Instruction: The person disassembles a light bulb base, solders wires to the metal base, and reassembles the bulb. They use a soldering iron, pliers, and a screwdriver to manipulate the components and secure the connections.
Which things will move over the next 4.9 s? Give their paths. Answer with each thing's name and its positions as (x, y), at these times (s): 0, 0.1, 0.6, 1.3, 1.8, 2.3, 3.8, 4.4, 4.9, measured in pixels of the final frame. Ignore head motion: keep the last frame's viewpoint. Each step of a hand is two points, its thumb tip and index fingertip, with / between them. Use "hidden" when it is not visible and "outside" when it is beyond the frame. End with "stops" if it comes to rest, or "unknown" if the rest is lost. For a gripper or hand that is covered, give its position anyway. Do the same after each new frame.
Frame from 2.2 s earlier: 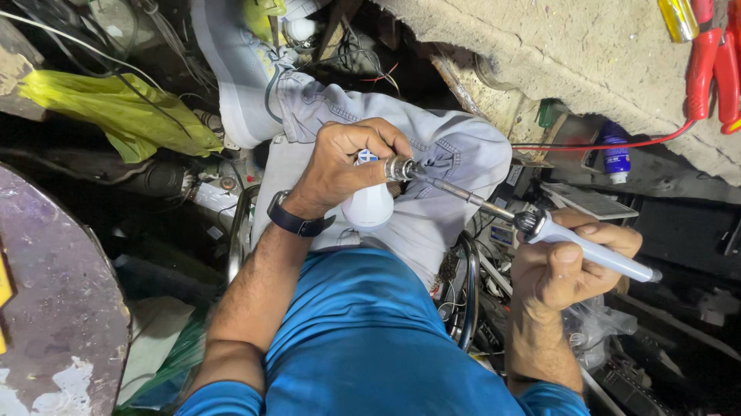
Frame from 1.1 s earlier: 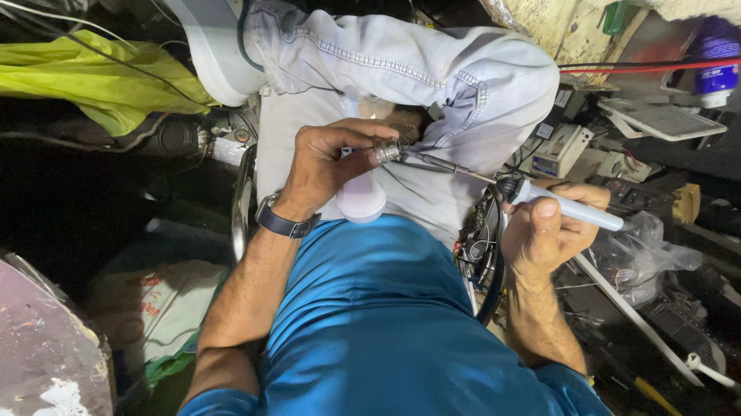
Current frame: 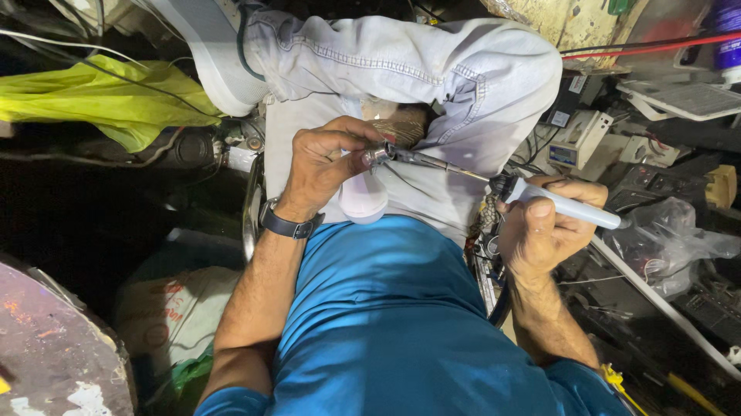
white LED bulb body: (362, 193) (363, 193) (363, 194) (364, 200) (368, 205) (370, 207) hidden hidden hidden
metal bulb base cap: (377, 155) (378, 155) (376, 154) (378, 167) (391, 167) (401, 167) (405, 166) (398, 164) (392, 166)
grey-handled soldering iron: (513, 188) (511, 187) (512, 186) (419, 118) (443, 109) (451, 99) (434, 101) stops
left hand: (372, 161)/(371, 156) (371, 162)/(370, 157) (369, 164)/(367, 159) (369, 173)/(370, 167) (375, 171)/(385, 163) (383, 181)/(382, 170) (393, 197)/(393, 181) (395, 191)/(385, 169) (389, 188)/(378, 172)
right hand: (541, 209)/(557, 193) (540, 208)/(558, 191) (541, 206)/(554, 192) (384, 179)/(437, 134) (401, 179)/(462, 125) (414, 170)/(474, 112) (423, 162)/(463, 100) (416, 163)/(459, 102) (410, 165)/(460, 99)

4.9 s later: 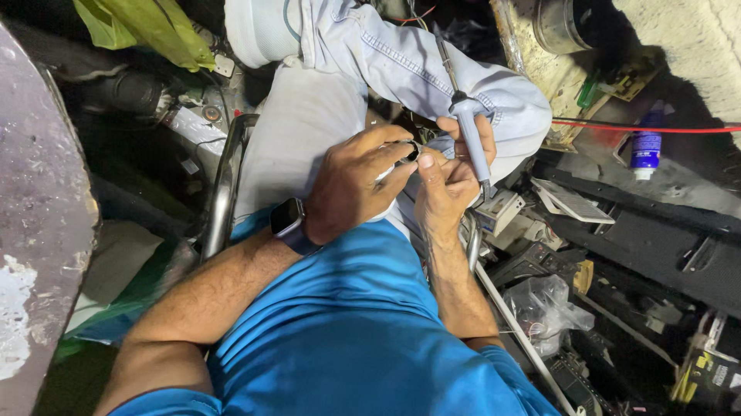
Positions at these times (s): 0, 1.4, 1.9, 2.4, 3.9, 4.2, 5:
metal bulb base cap: (412, 151) (368, 123) (371, 123) stops
grey-handled soldering iron: (462, 106) (451, 210) (454, 213) (457, 216) stops
left hand: (411, 167)/(409, 147) (359, 131)/(372, 133) (364, 132)/(376, 136) (366, 130)/(382, 135) (370, 139)/(381, 133) stops
right hand: (425, 157)/(481, 117) (463, 232)/(469, 215) (467, 235)/(473, 217) (469, 238)/(477, 221) (468, 242)/(477, 223) stops

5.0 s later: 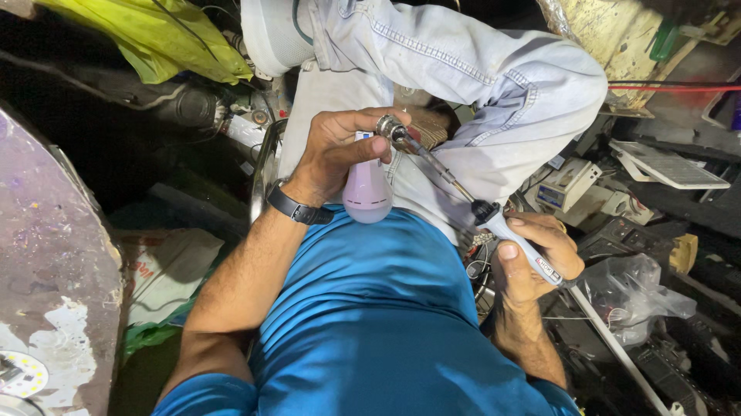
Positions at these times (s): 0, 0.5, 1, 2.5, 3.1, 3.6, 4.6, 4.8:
white LED bulb body: (367, 186) (367, 185) (369, 184) (407, 187) (375, 180) (350, 175) (333, 176) (351, 184)
metal bulb base cap: (390, 128) (387, 129) (384, 128) (461, 159) (472, 151) (489, 223) outside outside
grey-handled soldering iron: (491, 216) (491, 217) (513, 213) (473, 100) (460, 98) (644, 203) outside outside
left hand: (383, 147)/(399, 132) (381, 148)/(391, 144) (384, 145)/(395, 132) (434, 192)/(433, 152) (414, 182)/(411, 165) (381, 166)/(375, 157) (343, 124)/(343, 124) (370, 142)/(369, 135)
right hand: (506, 245)/(518, 222) (504, 246)/(515, 223) (538, 244)/(540, 218) (449, 171)/(513, 106) (453, 169)/(506, 101) (515, 235)/(650, 222) outside outside

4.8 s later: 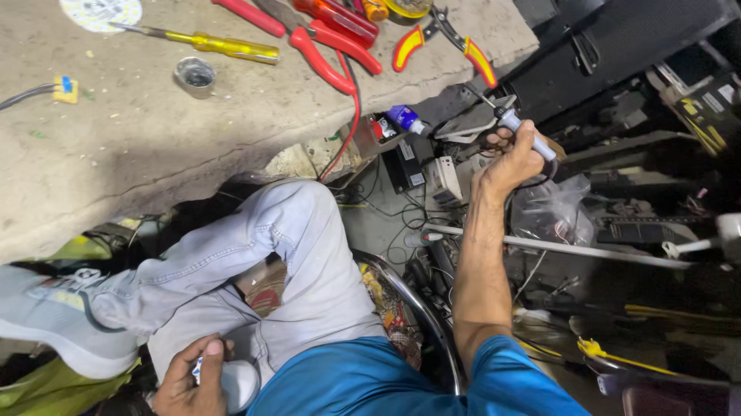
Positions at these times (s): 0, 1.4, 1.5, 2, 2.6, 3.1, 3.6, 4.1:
white LED bulb body: (233, 382) (208, 353) (209, 350) (232, 359) (235, 362) (234, 368) (234, 374) (226, 348)
grey-handled soldering iron: (508, 118) hidden hidden (406, 183) stops
red-handled needle-nose pliers: (301, 31) (380, 224) (384, 234) (321, 279) (324, 282) (344, 254) (324, 258) (317, 261)
left hand: (218, 342)/(216, 336) (222, 332)/(231, 323) (224, 329)/(232, 320) (249, 333)/(251, 325) (254, 336)/(252, 331) (199, 355)/(196, 344) (249, 331)/(238, 314) (251, 317)/(233, 309)
right hand: (540, 117)/(526, 117) (408, 188)/(407, 151) (384, 251)/(368, 218) (341, 284)/(310, 258) (343, 283)/(320, 265) (359, 254)/(348, 238) (345, 266)/(318, 235) (342, 271)/(314, 239)

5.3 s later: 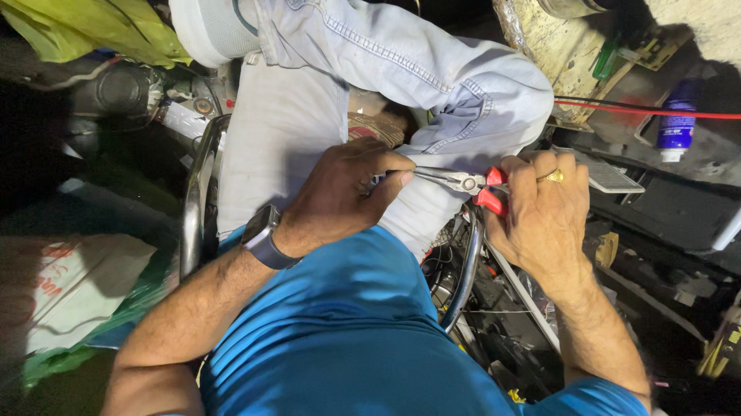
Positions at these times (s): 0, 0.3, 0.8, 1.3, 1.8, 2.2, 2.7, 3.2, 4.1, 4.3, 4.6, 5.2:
white LED bulb body: (373, 181) (375, 183) (341, 197) (306, 211) (315, 228) (314, 231) (311, 233) (310, 237) (353, 188) hidden hidden hidden
red-handled needle-nose pliers: (475, 184) (477, 187) (469, 198) (511, 186) (475, 184) (468, 185) (465, 190) (463, 193) (473, 179) (464, 183) (462, 185) (459, 190)
left hand: (406, 180)/(406, 170) (405, 182)/(403, 174) (383, 198)/(388, 193) (362, 170)/(368, 163) (386, 187)/(385, 193) (391, 189)/(384, 199) (389, 197)/(379, 203) (390, 196)/(386, 196) (379, 188)/(381, 186) (384, 189)/(380, 187) (385, 192)/(380, 191) (386, 198)/(379, 197)
right hand: (489, 206)/(503, 163) (493, 205)/(507, 167) (495, 215)/(505, 186) (527, 201)/(545, 173) (496, 201)/(499, 151) (493, 201)/(492, 149) (489, 202)/(491, 156) (483, 208)/(491, 164) (486, 198)/(496, 152) (480, 202)/(486, 154) (480, 205)/(484, 157) (479, 205)/(481, 163)

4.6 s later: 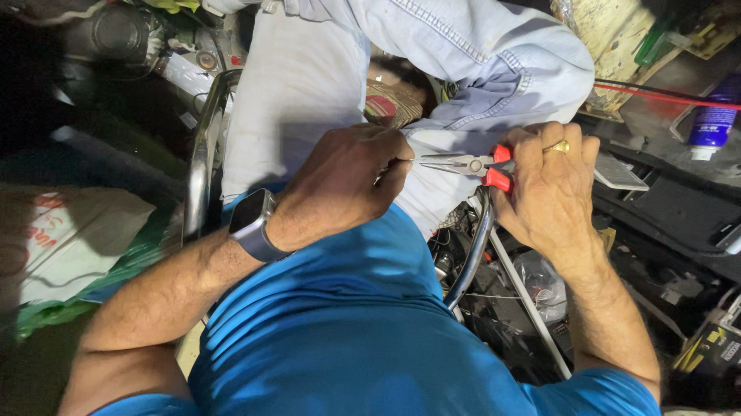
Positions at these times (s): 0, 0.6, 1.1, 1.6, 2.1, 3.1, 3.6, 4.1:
white LED bulb body: hidden hidden (302, 171) (299, 170) (298, 168) (309, 185) (313, 193) (313, 193)
red-handled needle-nose pliers: (482, 165) (478, 170) (473, 173) (473, 173) (471, 174) (508, 157) (473, 155) (471, 160)
left hand: (405, 165)/(400, 163) (405, 172)/(398, 170) (399, 178)/(395, 178) (399, 176)/(390, 176) (399, 184)/(391, 181) (395, 148)/(387, 152) (394, 151)/(392, 154) (393, 155)/(390, 159)
right hand: (497, 188)/(510, 137) (496, 188)/(506, 144) (490, 185)/(509, 162) (490, 186)/(502, 146) (489, 187)/(504, 157) (517, 177)/(542, 133) (494, 169)/(513, 125) (492, 166)/(510, 129)

